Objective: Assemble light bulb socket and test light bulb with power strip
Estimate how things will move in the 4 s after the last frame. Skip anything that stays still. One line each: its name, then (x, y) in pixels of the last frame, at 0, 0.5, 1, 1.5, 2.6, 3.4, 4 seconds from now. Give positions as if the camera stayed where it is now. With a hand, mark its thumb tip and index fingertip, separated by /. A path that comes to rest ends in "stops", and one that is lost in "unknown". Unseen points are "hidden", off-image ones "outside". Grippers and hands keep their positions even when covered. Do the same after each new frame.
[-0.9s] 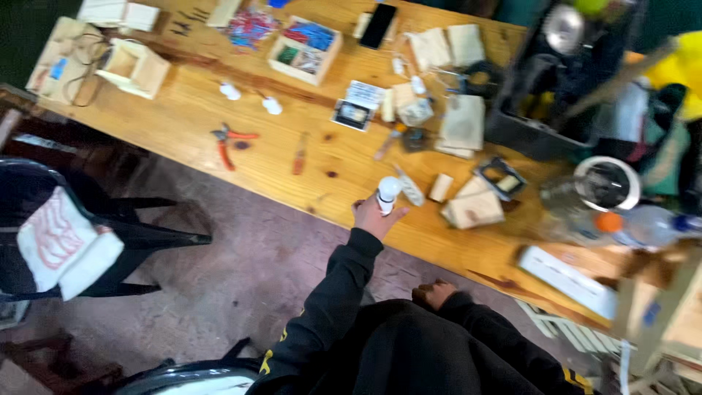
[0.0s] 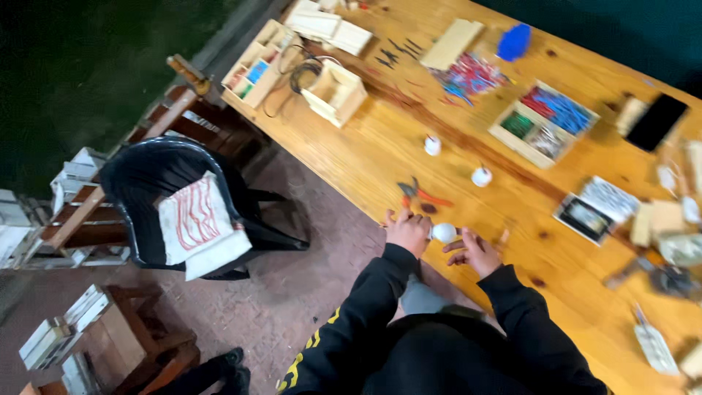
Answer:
white light bulb: (444, 233) (397, 231) (355, 216) (350, 224) (350, 222) (341, 206) (299, 197)
white bulb socket with wires: (429, 233) (388, 232) (347, 222) (342, 229) (347, 233) (338, 230) (316, 235)
left hand: (423, 237)/(424, 226) (385, 235)/(382, 229) (351, 225)/(343, 222) (348, 234)/(340, 232) (360, 240)/(355, 234) (351, 235)/(338, 235) (312, 223)/(320, 230)
right hand: (464, 228)/(453, 231) (393, 224)/(395, 241) (346, 230)/(344, 205) (340, 231)/(343, 216) (363, 228)/(340, 220) (346, 213)/(338, 201) (304, 200)/(297, 193)

